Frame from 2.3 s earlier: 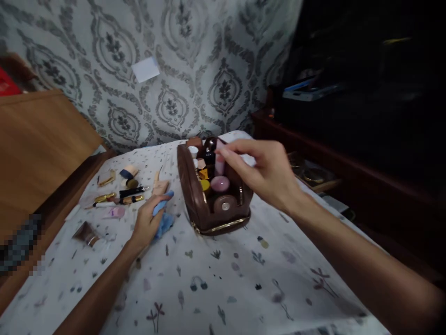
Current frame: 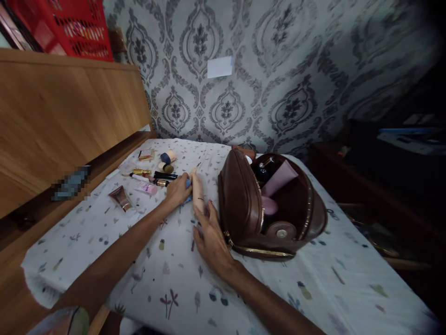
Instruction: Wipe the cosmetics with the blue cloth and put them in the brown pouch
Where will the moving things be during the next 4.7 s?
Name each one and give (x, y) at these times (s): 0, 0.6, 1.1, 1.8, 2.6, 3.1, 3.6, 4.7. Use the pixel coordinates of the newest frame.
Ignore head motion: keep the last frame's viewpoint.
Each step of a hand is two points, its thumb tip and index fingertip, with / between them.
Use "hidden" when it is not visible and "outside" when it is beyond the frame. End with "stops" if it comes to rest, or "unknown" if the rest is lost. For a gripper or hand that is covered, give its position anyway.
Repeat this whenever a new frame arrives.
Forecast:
blue cloth: (187, 189) (179, 217) (183, 218) (193, 218) (171, 214) (191, 222) (177, 215) (172, 209)
slim beige tube with metallic cap: (192, 179) (187, 201) (190, 216) (186, 214) (182, 212) (199, 218) (187, 221) (184, 217)
left hand: (190, 185)/(189, 180) (187, 206)/(187, 206) (189, 210)/(191, 208) (196, 219)/(194, 223) (178, 198)/(172, 204) (196, 228)/(197, 214) (186, 215)/(180, 216) (181, 209)/(178, 208)
right hand: (197, 228)/(191, 206) (196, 227)/(189, 209) (193, 227)/(188, 215) (196, 234)/(195, 223) (198, 222)/(197, 215) (198, 220)/(198, 218) (195, 227)/(191, 221) (202, 225)/(195, 218)

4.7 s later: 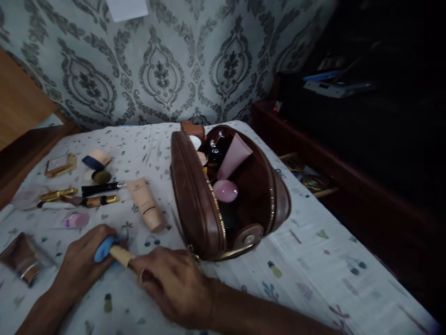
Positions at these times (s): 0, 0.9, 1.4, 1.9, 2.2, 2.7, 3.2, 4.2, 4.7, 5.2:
blue cloth: (105, 248) (138, 264) (117, 238) (112, 231) (115, 236) (117, 240) (139, 263) (109, 252) (104, 253) (110, 244)
slim beige tube with metallic cap: (124, 257) (142, 262) (134, 250) (131, 248) (132, 249) (136, 246) (152, 258) (133, 251) (120, 272) (131, 246)
left hand: (121, 240)/(117, 239) (142, 261)/(142, 250) (120, 233)/(116, 233) (116, 236)/(113, 233) (119, 236)/(119, 229) (124, 239)/(120, 233) (142, 268)/(145, 238) (116, 247)/(120, 238) (106, 248)/(116, 237) unknown
right hand: (140, 281)/(132, 265) (128, 271)/(133, 270) (136, 265)/(139, 261) (132, 266)/(135, 263) (132, 264)/(140, 269) (138, 259)/(137, 249) (139, 260)/(142, 256) (139, 262)/(139, 251) (125, 310)/(114, 299) (137, 276)/(130, 258)

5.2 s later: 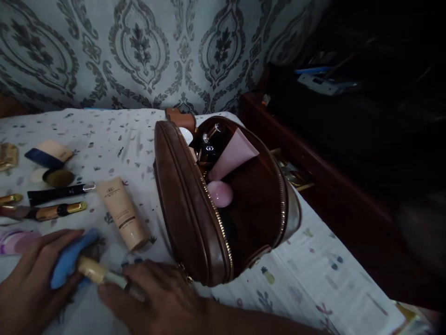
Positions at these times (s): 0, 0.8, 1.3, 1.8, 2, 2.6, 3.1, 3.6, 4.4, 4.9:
blue cloth: (72, 276) (85, 254) (61, 245) outside outside outside outside (2, 200) (13, 213) (18, 235)
slim beige tube with metallic cap: (102, 274) outside outside outside hidden hidden outside outside outside (14, 322)
square gold compact with glitter lid: (7, 156) (7, 156) (7, 156) (7, 156) (7, 156) (18, 164) (15, 181) (39, 188) (56, 214) (68, 235)
right hand: (114, 313)/(102, 292) (128, 280)/(102, 282) (121, 282)/(106, 276) (109, 276)/(107, 260) (107, 280)/(106, 266) (109, 279)/(99, 269) (117, 273)/(106, 265) (117, 273)/(108, 263) (122, 269)/(109, 263) (123, 267)/(115, 254)

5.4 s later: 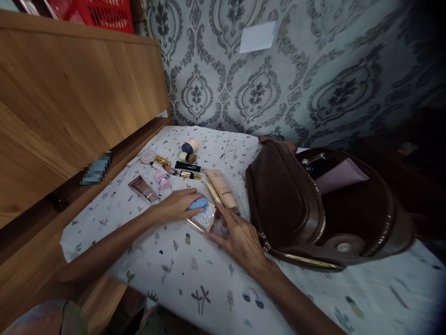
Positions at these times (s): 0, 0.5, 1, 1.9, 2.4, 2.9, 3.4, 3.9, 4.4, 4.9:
blue cloth: (198, 203) (205, 210) (204, 206) (202, 199) (210, 201) (218, 209) (218, 229) (195, 207) (190, 216) (200, 220)
square gold compact with glitter lid: (203, 217) (210, 218) (208, 219) (210, 218) (211, 220) (214, 223) (213, 209) (210, 215) (211, 214) (228, 204)
left hand: (205, 208)/(206, 202) (213, 224)/(220, 205) (204, 209)/(209, 205) (202, 198)/(204, 200) (207, 201)/(211, 200) (214, 213)/(221, 209) (216, 233)/(220, 236) (198, 202)/(202, 201) (190, 217)/(192, 217) (198, 220)/(201, 219)
right hand: (209, 228)/(215, 203) (209, 230)/(217, 204) (208, 233)/(218, 211) (212, 233)/(220, 211) (215, 234)/(218, 206) (213, 234)/(230, 198) (214, 232)/(230, 195) (211, 231)/(221, 197) (212, 231)/(221, 198) (224, 217)/(242, 192)

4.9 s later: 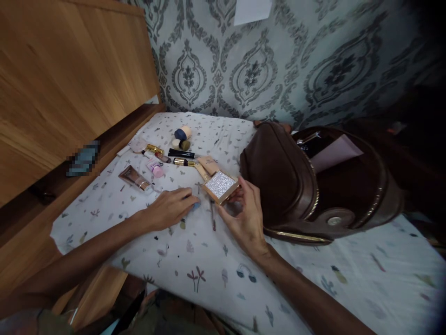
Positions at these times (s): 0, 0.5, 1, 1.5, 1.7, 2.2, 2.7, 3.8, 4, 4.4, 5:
blue cloth: (194, 206) (179, 180) (215, 192) (196, 198) (191, 196) (205, 181) (185, 199) (183, 198) (187, 198) (195, 197) (181, 200)
square gold compact with glitter lid: (221, 186) (202, 197) (212, 205) (206, 197) (205, 197) (205, 200) (202, 197) (198, 204) stops
left hand: (192, 205)/(195, 204) (178, 180)/(182, 180) (211, 202)/(216, 206) (188, 207)/(194, 212) (183, 203)/(187, 208) (200, 189)/(209, 187) (186, 190)/(190, 190) (189, 180)/(190, 182) (189, 188)/(191, 189) (190, 200)/(194, 200) (180, 198)/(181, 201)
right hand: (217, 200)/(236, 174) (205, 212)/(218, 179) (205, 213)/(223, 177) (206, 212)/(214, 182) (206, 212)/(215, 183) (209, 216)/(213, 186) (208, 216)/(213, 187) (207, 219)/(202, 185) (201, 214)/(203, 180) (200, 213)/(197, 189) (201, 212)/(202, 195)

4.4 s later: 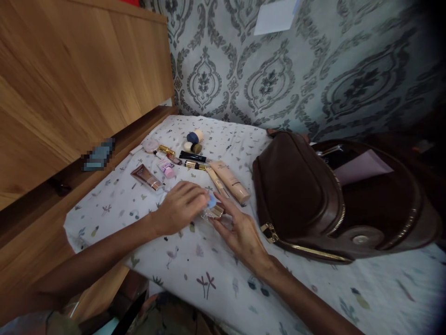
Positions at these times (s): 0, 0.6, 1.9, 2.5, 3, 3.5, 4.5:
blue cloth: (210, 201) (194, 203) (193, 213) (199, 216) (201, 217) (197, 216) (195, 214)
square gold compact with glitter lid: (213, 212) (213, 210) (221, 214) (223, 219) (230, 216) (230, 208) (229, 204)
left hand: (206, 204)/(209, 204) (193, 201)/(193, 204) (204, 205)/(203, 201) (213, 208)/(207, 204) (213, 209)/(207, 209) (211, 204)/(203, 202) (209, 197)/(204, 197)
right hand: (213, 218)/(211, 193) (215, 217)/(216, 200) (226, 213)/(225, 209) (221, 218)/(216, 208) (232, 208)/(226, 204) (239, 203)/(234, 199) (230, 211)/(236, 198)

